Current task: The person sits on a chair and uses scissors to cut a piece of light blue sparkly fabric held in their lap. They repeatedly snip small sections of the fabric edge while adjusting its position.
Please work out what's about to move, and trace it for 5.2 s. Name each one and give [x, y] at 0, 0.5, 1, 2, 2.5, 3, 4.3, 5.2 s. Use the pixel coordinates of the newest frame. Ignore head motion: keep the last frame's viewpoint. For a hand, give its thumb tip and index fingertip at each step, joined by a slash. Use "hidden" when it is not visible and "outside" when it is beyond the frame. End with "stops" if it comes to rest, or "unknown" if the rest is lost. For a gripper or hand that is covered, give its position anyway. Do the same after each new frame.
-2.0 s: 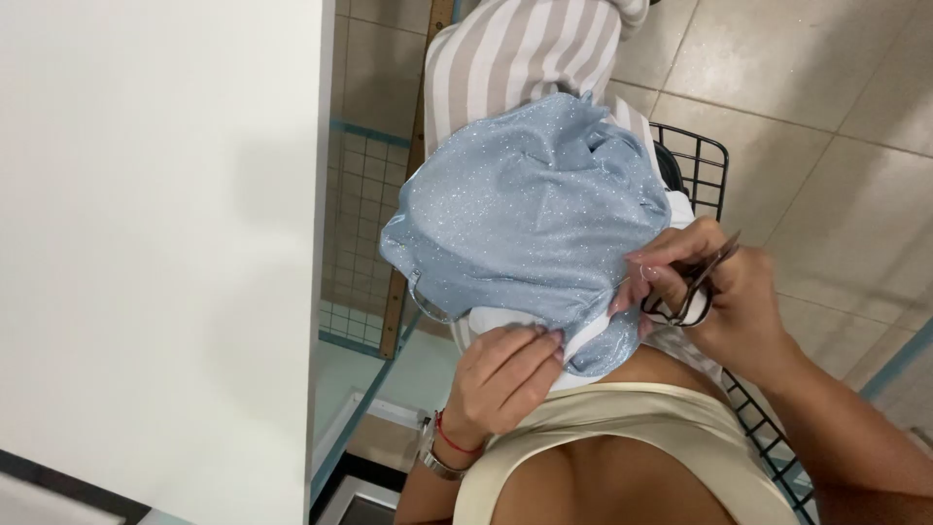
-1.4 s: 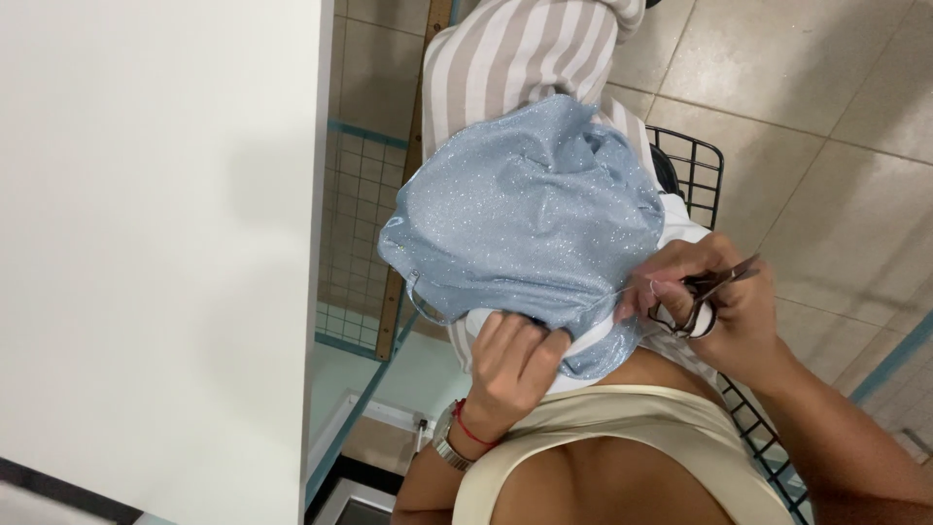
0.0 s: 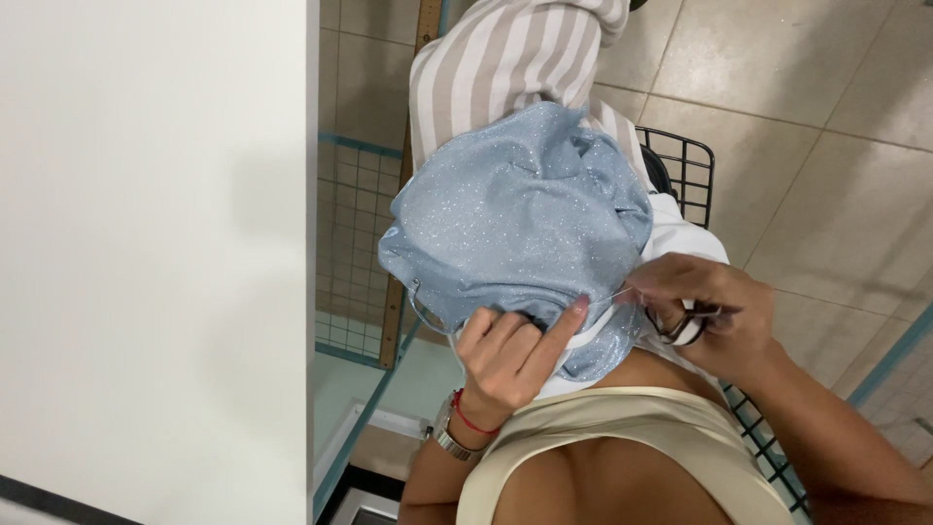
scissors with black and white handles: [688, 315] [628, 355] [633, 355] [659, 357] [628, 383] [610, 353] [659, 356] [671, 332]
left hand: [580, 304]/[582, 305] [568, 301]/[568, 302] [579, 330]/[572, 304] [593, 304]/[590, 300] [565, 305]/[563, 298] [570, 323]/[572, 315] [577, 332]/[557, 318] [525, 332]/[529, 339]
right hand: [657, 302]/[645, 289] [584, 327]/[579, 326] [587, 320]/[586, 324] [602, 336]/[587, 335] [654, 416]/[590, 433] [609, 382]/[584, 405] [617, 321]/[619, 317] [647, 296]/[640, 289]

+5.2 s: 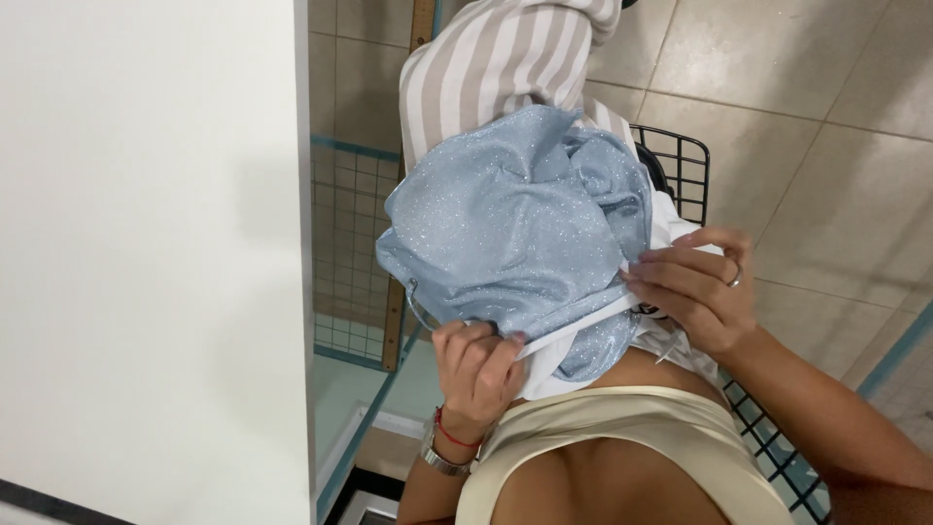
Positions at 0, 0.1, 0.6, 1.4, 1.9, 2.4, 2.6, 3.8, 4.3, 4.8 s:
light blue sparkly fabric with white lining: [522, 238] [524, 240] [536, 250] [535, 240] [535, 239] [538, 246] [539, 237] [551, 236] [546, 225] [554, 217]
scissors with black and white handles: [663, 330] [671, 331] [673, 430] [659, 280] [660, 301] [644, 399] [620, 417] [664, 106] [671, 220] [646, 288]
left hand: [518, 332]/[523, 339] [517, 332]/[520, 348] [475, 328]/[480, 367] [565, 325]/[566, 311] [539, 319]/[534, 290] [512, 341]/[497, 323] [608, 331]/[576, 295] [565, 303]/[562, 289] [572, 276]/[578, 271] [561, 264]/[569, 271]
right hand: [639, 294]/[632, 287] [654, 304]/[645, 296] [627, 378]/[633, 381] [607, 265]/[624, 247] [608, 309]/[612, 266] [602, 349]/[618, 355] [584, 369]/[596, 371] [613, 122]/[596, 72] [616, 210]/[633, 199] [599, 277]/[606, 279]

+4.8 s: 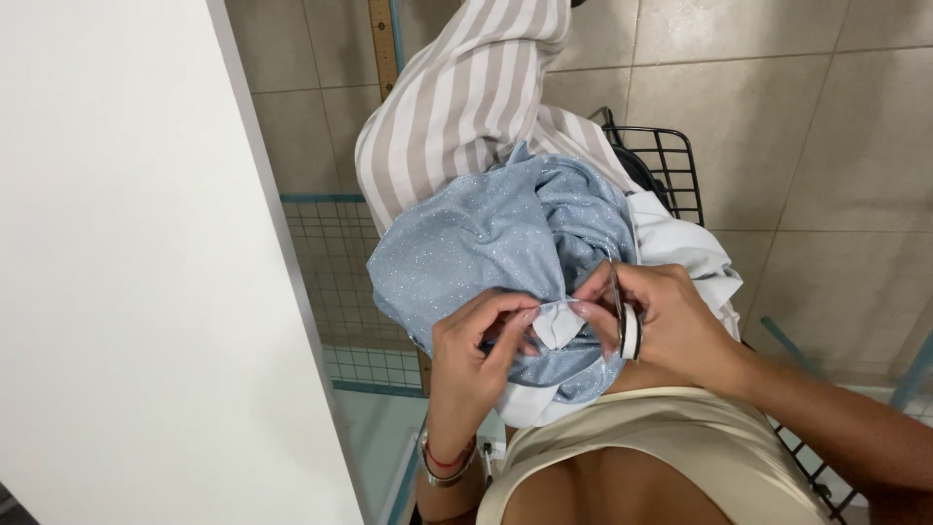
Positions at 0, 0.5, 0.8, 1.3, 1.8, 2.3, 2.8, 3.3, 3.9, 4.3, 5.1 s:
scissors with black and white handles: [622, 315] [625, 325] [623, 386] [598, 361] [601, 362] [601, 359] [600, 361] [599, 356] [598, 353] [597, 353] [618, 319]
left hand: [528, 311]/[539, 315] [552, 311]/[561, 295] [557, 312]/[562, 296] [552, 308]/[564, 297] [566, 311]/[571, 296] [569, 311]/[574, 295] [566, 309]/[574, 295] [571, 310]/[574, 296] [572, 315]/[574, 301] [569, 313]/[576, 299] [556, 306]/[560, 293]
right hand: [574, 312]/[582, 312] [584, 319]/[583, 303] [588, 418]/[553, 399] [560, 388]/[559, 354] [561, 381]/[582, 367] [562, 383]/[585, 373] [563, 390]/[579, 376] [563, 384]/[577, 369] [558, 382]/[581, 372] [558, 379]/[587, 369] [574, 310]/[585, 290]

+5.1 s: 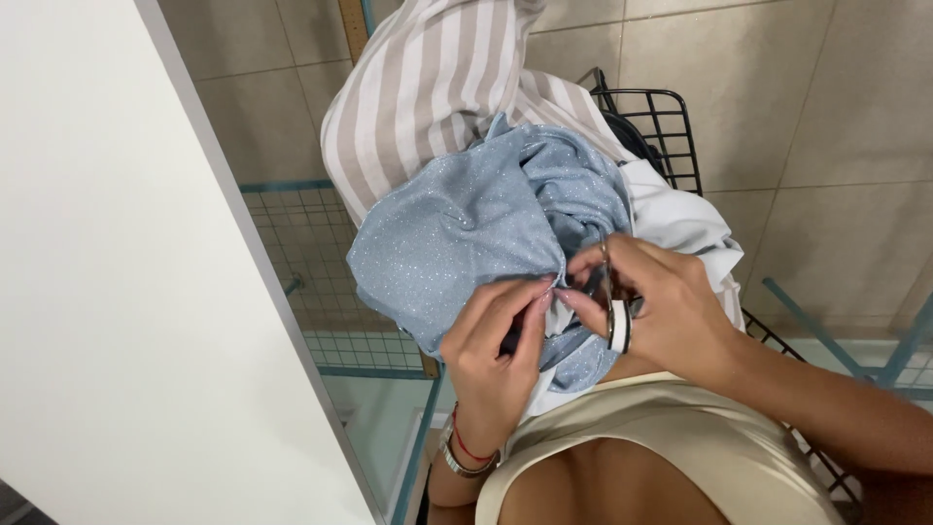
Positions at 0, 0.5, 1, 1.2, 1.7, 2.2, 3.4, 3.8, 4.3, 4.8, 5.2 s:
light blue sparkly fabric with white lining: [506, 242] [508, 241] [510, 240] [510, 235] [510, 233] [512, 234] [516, 233] [516, 235] [513, 239] [486, 370] [440, 403]
scissors with black and white handles: [612, 302] [613, 307] [623, 306] [605, 349] [587, 342] [584, 338] [587, 335] [622, 340] [607, 282] [544, 341] [546, 357]
left hand: [544, 293]/[548, 279] [551, 297]/[527, 273] [539, 282]/[539, 271] [544, 287]/[541, 271] [540, 290]/[542, 274] [545, 287]/[550, 275] [549, 292]/[553, 279] [545, 290]/[547, 277] [527, 283]/[531, 274] [446, 295]/[405, 284] [381, 349]/[394, 365]
right hand: [565, 295]/[576, 272] [578, 292]/[587, 288] [578, 299]/[583, 283] [559, 377]/[573, 373] [544, 366]/[561, 371] [545, 367]/[566, 377] [547, 360]/[571, 373] [564, 352]/[574, 344] [561, 272]/[572, 270] [512, 342]/[516, 337] [493, 370]/[498, 353]

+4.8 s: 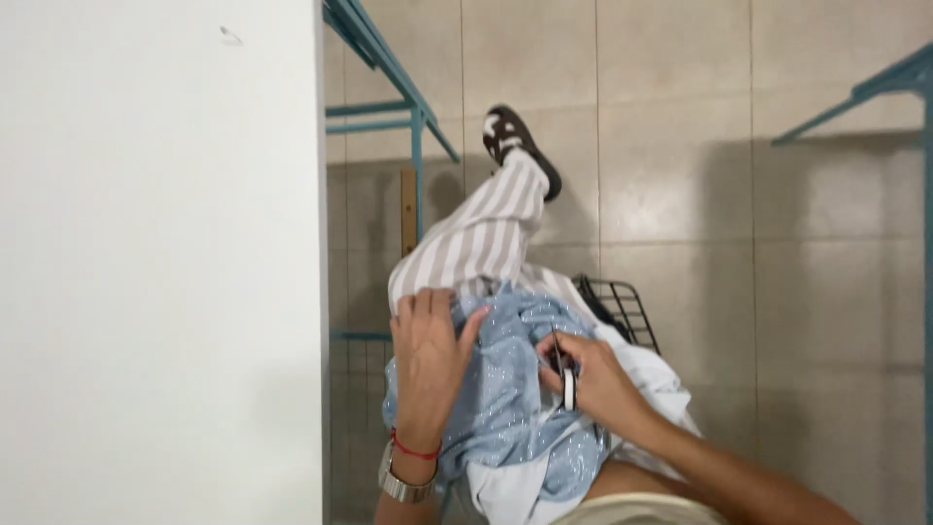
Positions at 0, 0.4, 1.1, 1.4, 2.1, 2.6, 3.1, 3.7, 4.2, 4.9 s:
light blue sparkly fabric with white lining: [509, 389] [481, 391] [489, 310] [496, 296] [530, 277] [554, 260] [579, 249] stops
scissors with black and white handles: [564, 375] [582, 365] [579, 351] [606, 350] [651, 216] [674, 183] [666, 345] [644, 339] stops
left hand: [489, 312]/[453, 297] [443, 332]/[447, 351] [521, 351]/[487, 334] [535, 341]/[522, 311] [612, 317]/[601, 296] [613, 291]/[615, 273] [613, 283]/[621, 272] [620, 287]/[631, 272] [622, 295]/[634, 280] [628, 294]/[637, 283]
right hand: [535, 371]/[539, 367] [535, 368]/[538, 358] [531, 333]/[538, 323] [562, 330]/[564, 322] [592, 204]/[622, 181] [619, 171]/[658, 149] [623, 362]/[616, 330] [613, 350]/[615, 337] [607, 349]/[632, 349] [609, 349]/[637, 351]

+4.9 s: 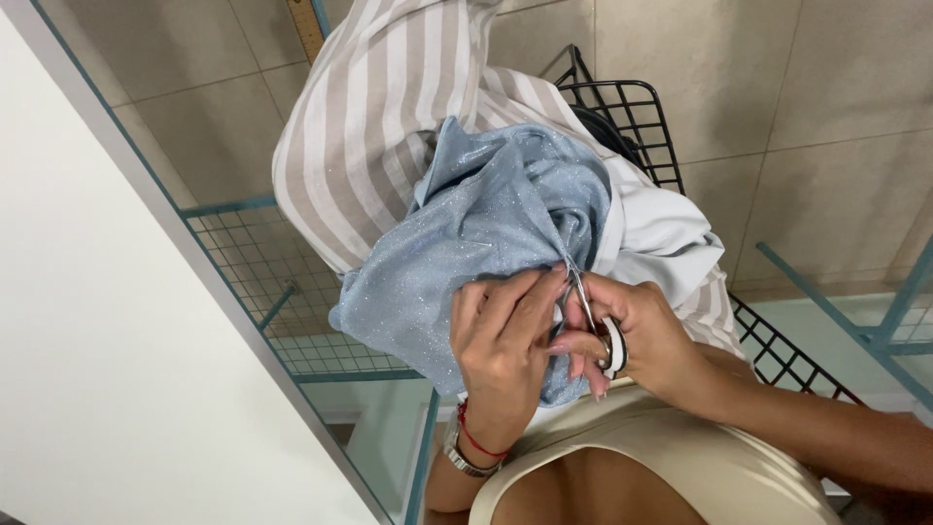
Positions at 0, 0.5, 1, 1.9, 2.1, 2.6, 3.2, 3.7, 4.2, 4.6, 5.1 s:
scissors with black and white handles: [592, 324] [594, 324] [595, 325] [622, 310] [622, 316] [603, 367] [600, 352] stops
left hand: [557, 285]/[563, 272] [549, 292]/[566, 274] [552, 298]/[568, 281] [543, 307]/[545, 284] [557, 302]/[552, 285] [555, 300]/[559, 281] [562, 303]/[567, 282] [570, 300]/[575, 280] stops
right hand: [552, 346]/[586, 336] [553, 345]/[588, 335] [554, 347]/[589, 337] [583, 289]/[591, 286] [585, 298]/[593, 293] [561, 396]/[579, 378] [557, 377]/[585, 367] [559, 380]/[605, 369] stops

